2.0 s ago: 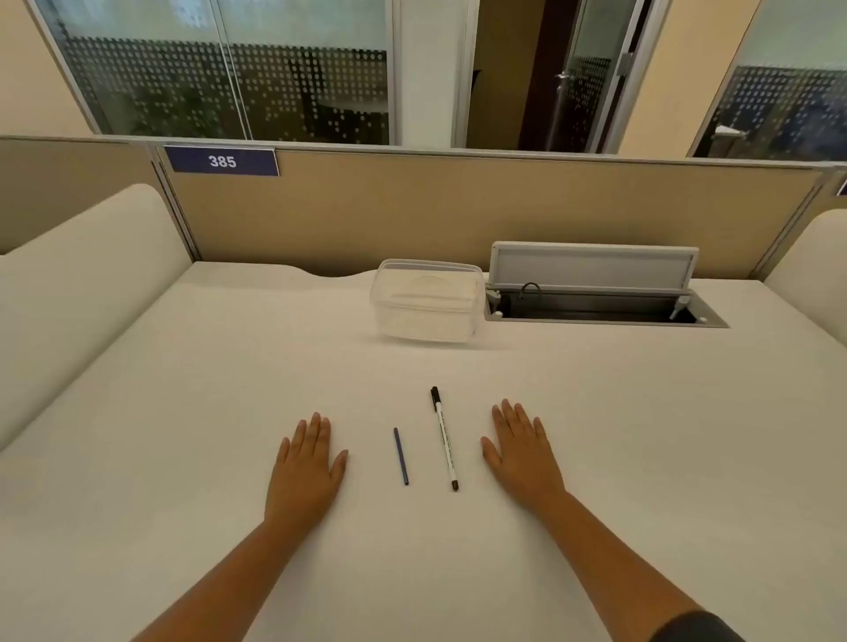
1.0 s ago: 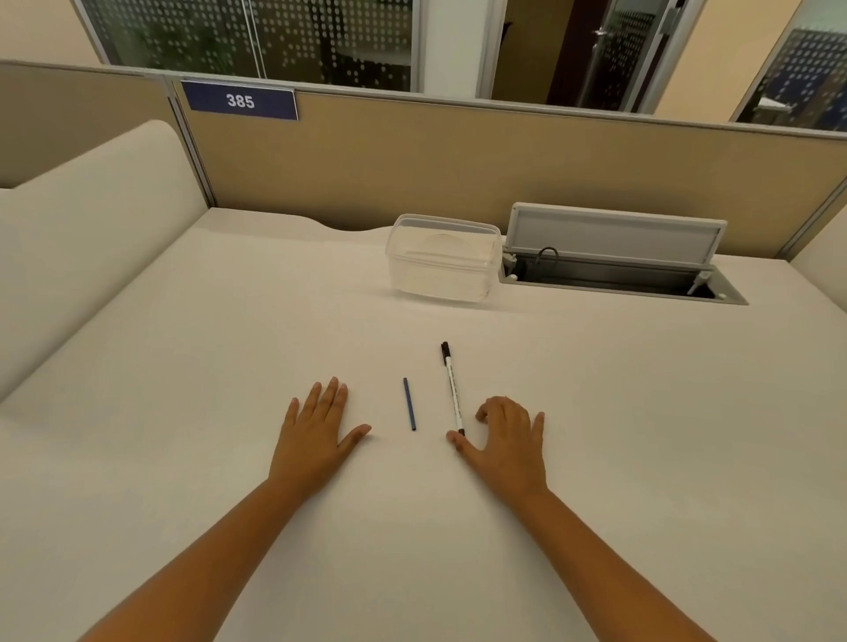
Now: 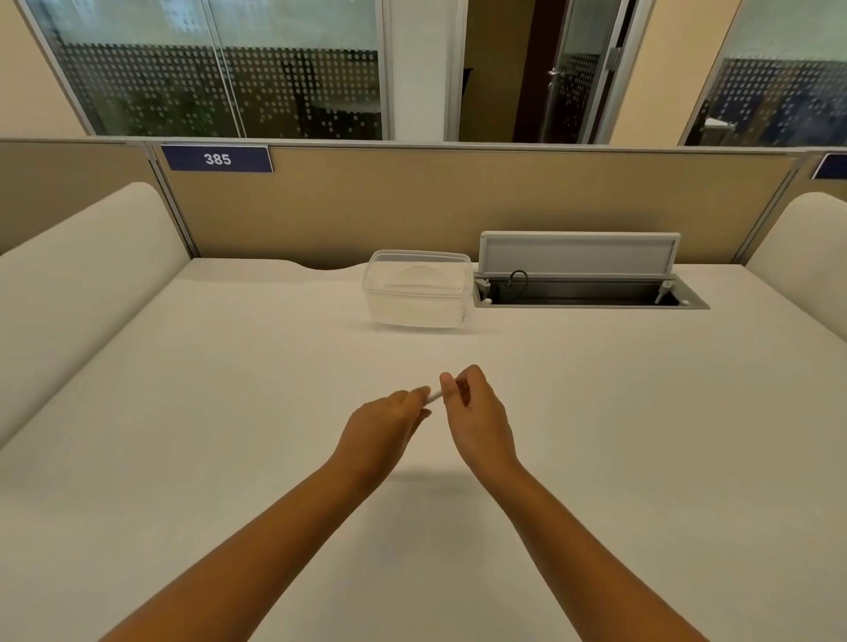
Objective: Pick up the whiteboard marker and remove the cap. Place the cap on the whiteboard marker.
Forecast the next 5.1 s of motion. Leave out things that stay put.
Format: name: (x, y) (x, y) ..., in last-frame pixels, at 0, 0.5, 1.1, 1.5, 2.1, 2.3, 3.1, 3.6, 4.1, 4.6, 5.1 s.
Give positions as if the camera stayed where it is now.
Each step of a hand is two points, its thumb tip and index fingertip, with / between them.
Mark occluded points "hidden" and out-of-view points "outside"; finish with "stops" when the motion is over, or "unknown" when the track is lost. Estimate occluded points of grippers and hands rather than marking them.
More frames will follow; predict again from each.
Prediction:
white marker with black cap: (434, 396) (414, 375) (418, 415) (417, 407) (409, 405) (409, 392) (415, 391) (422, 395) (428, 397) (435, 396) (423, 408)
black marker end plug: (455, 376) (428, 346) hidden hidden hidden hidden hidden hidden hidden hidden hidden
left hand: (429, 409)/(428, 381) (417, 373)/(424, 387) (401, 340)/(426, 336) (398, 337)/(416, 344) (385, 332)/(403, 344) (384, 308)/(413, 316) (373, 325)/(394, 347) (400, 314)/(423, 331) (409, 323)/(431, 339) (395, 345)/(414, 361) (399, 356)/(413, 364)
right hand: (441, 372)/(447, 392) (436, 383)/(410, 407) (415, 430)/(397, 441) (423, 413)/(423, 445) (414, 412)/(419, 445) unknown

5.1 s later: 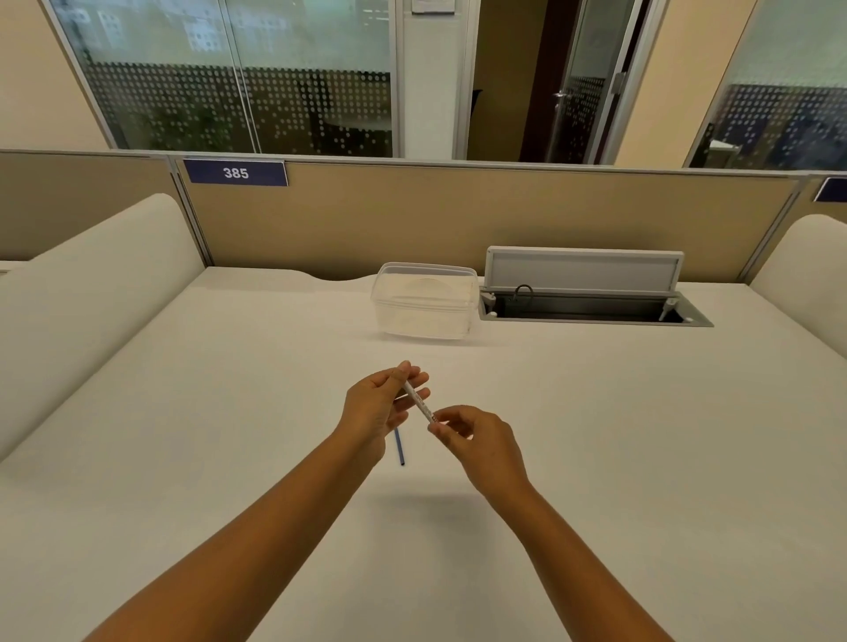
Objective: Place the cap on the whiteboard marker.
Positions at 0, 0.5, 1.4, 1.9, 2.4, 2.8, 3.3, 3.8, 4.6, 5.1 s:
white marker with black cap: (429, 416) (448, 405) (437, 409) (434, 411) (440, 409) (443, 404) (494, 417) stops
left hand: (406, 364)/(419, 372) (398, 349)/(410, 352) (392, 350)/(405, 350) (398, 350)/(413, 351) (394, 350)/(414, 352) (398, 346)/(416, 347) (441, 396)/(447, 387) (451, 400)/(444, 407) (454, 413)/(446, 392) (455, 425)/(467, 399)
right hand: (429, 422)/(432, 412) (482, 402)/(468, 411) (481, 432)/(465, 444) (479, 434)/(454, 462) (483, 427)/(465, 442) (474, 436)/(469, 435) (490, 416)/(491, 408) (495, 412)/(499, 401) stops

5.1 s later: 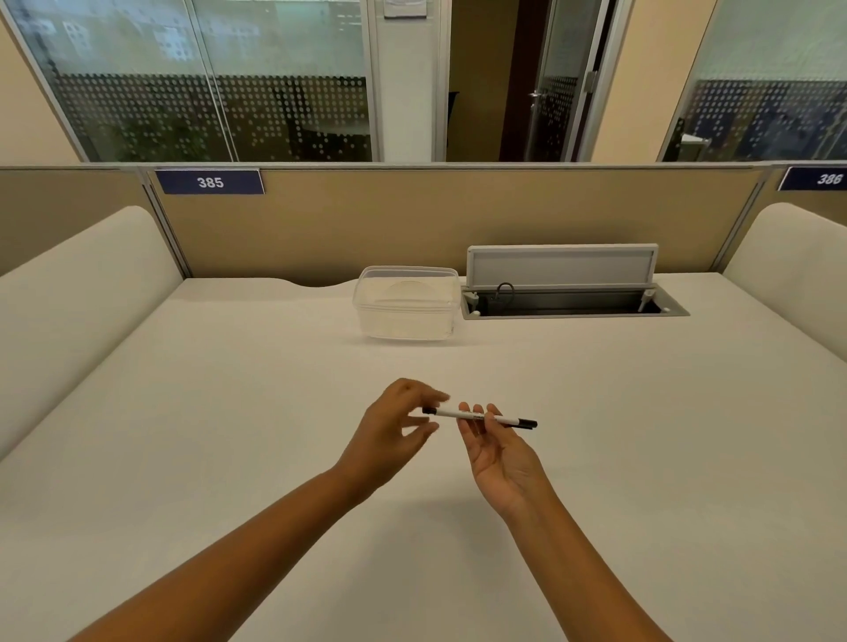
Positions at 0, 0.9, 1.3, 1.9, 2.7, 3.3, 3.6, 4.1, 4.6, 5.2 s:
white marker with black cap: (479, 417) (477, 422) (475, 427) (478, 426) (471, 427) (461, 431) stops
black marker end plug: (429, 410) (430, 421) (427, 421) (430, 419) hidden hidden (409, 425) (419, 419) (418, 424) (419, 429)
left hand: (438, 424)/(449, 398) (441, 433)/(442, 415) (438, 426)/(441, 396) (432, 419)/(426, 417) (423, 427)/(431, 422) (426, 422)/(422, 419) (439, 415)/(422, 408) (431, 419)/(424, 395) (420, 438)/(441, 402) (422, 414)/(407, 416)
right hand: (480, 412)/(479, 404) (476, 416)/(473, 410) (476, 421)/(473, 417) (479, 419)/(479, 417) (470, 422)/(471, 419) (463, 424)/(463, 422) (460, 424)/(462, 422) (468, 427)/(474, 424) (464, 429)/(469, 426) (464, 430)/(467, 425)

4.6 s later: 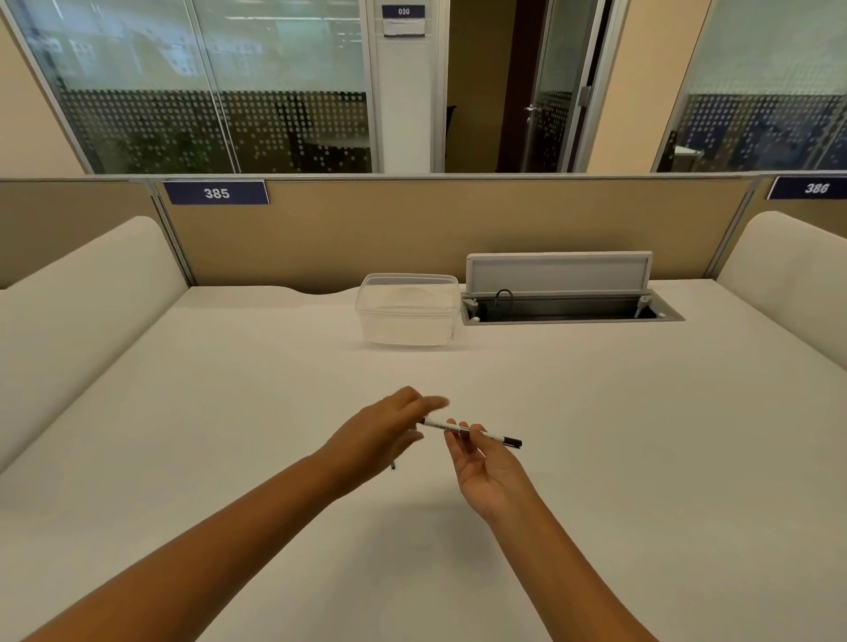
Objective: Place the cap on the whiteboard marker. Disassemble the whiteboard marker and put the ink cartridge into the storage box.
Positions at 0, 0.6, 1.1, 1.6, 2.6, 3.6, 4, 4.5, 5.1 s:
white marker with black cap: (467, 432) (467, 432) (469, 435) (478, 428) (586, 403) (498, 398) (519, 344) (539, 415) (555, 429)
black marker end plug: (421, 421) (422, 426) (421, 426) (418, 427) (400, 445) (439, 484) (429, 485) stops
blue-grey ink cartridge: hidden hidden hidden hidden hidden (474, 462) (457, 442) (464, 450) (427, 304)
left hand: (422, 438)/(443, 402) (424, 413)/(410, 416) (424, 402)/(412, 400) (411, 413)/(411, 436) (387, 434)/(388, 464) (452, 500)/(434, 471) (444, 456)/(438, 416) (447, 450)/(441, 444) (417, 306)/(414, 304)
right hand: (465, 429)/(469, 426) (465, 429)/(468, 425) (465, 429)/(468, 426) (473, 422)/(480, 418) (574, 396)/(581, 394) (488, 398)/(486, 380) (509, 343)/(510, 324) (529, 414)/(534, 399) (551, 430)/(548, 413)

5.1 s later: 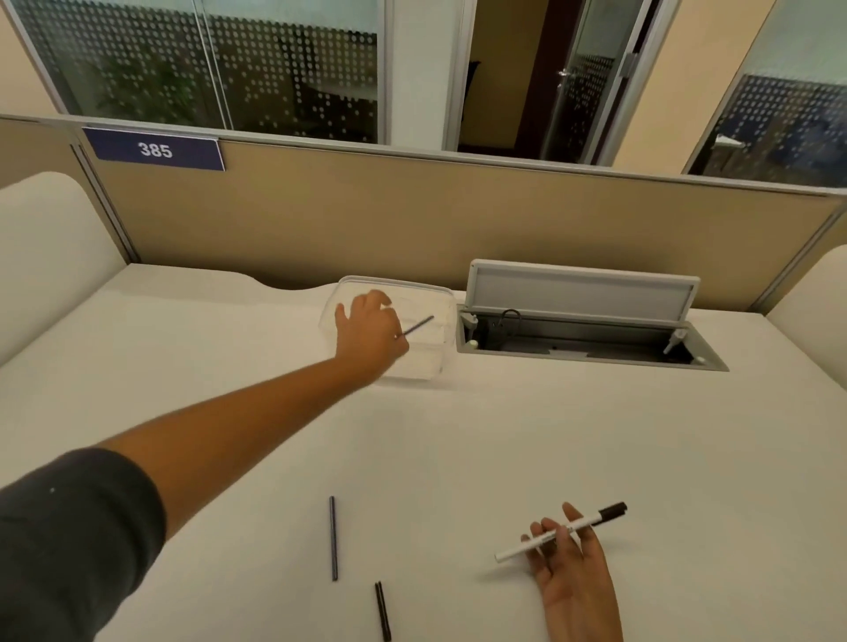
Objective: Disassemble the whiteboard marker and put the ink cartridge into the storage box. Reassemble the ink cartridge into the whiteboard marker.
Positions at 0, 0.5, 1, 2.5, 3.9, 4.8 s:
white marker with black cap: (561, 532) (563, 531) (564, 524) (554, 541) (508, 555) (507, 558)
black marker end plug: (383, 612) (383, 612) (383, 612) (383, 612) (375, 589) (375, 536)
blue ink cartridge: (333, 537) (333, 537) (333, 537) (455, 548) hidden hidden
blue-grey ink cartridge: (414, 327) (399, 340) stops
left hand: (398, 337)/(395, 331) (374, 316)/(384, 300) (320, 492)/(354, 483) (425, 519)/(419, 518) (366, 579)/(358, 570) (375, 534)/(390, 512)
right hand: (556, 530)/(555, 510) (560, 530)/(559, 506) (564, 522)/(565, 501) (555, 535)/(553, 531) (512, 551)/(508, 543) (507, 555)/(504, 550)

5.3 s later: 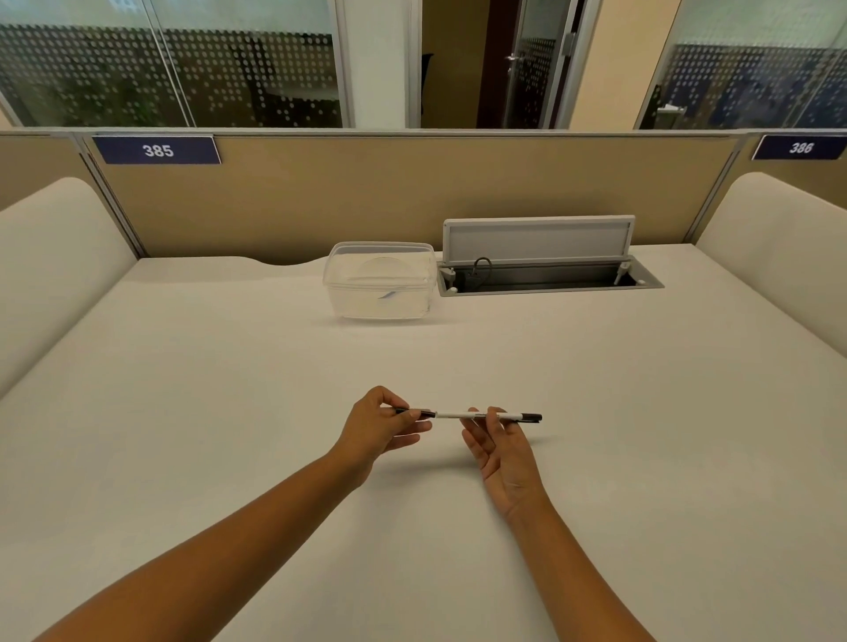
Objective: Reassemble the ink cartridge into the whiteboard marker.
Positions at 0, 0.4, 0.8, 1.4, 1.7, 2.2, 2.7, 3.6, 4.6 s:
left hand: (417, 409)/(404, 408) (414, 408)/(402, 406) (410, 400)/(398, 404) (413, 404)/(405, 407) (411, 407)/(403, 410) (421, 412)/(413, 415) (424, 394)/(425, 412) (417, 406)/(421, 433) (426, 411)/(419, 415)

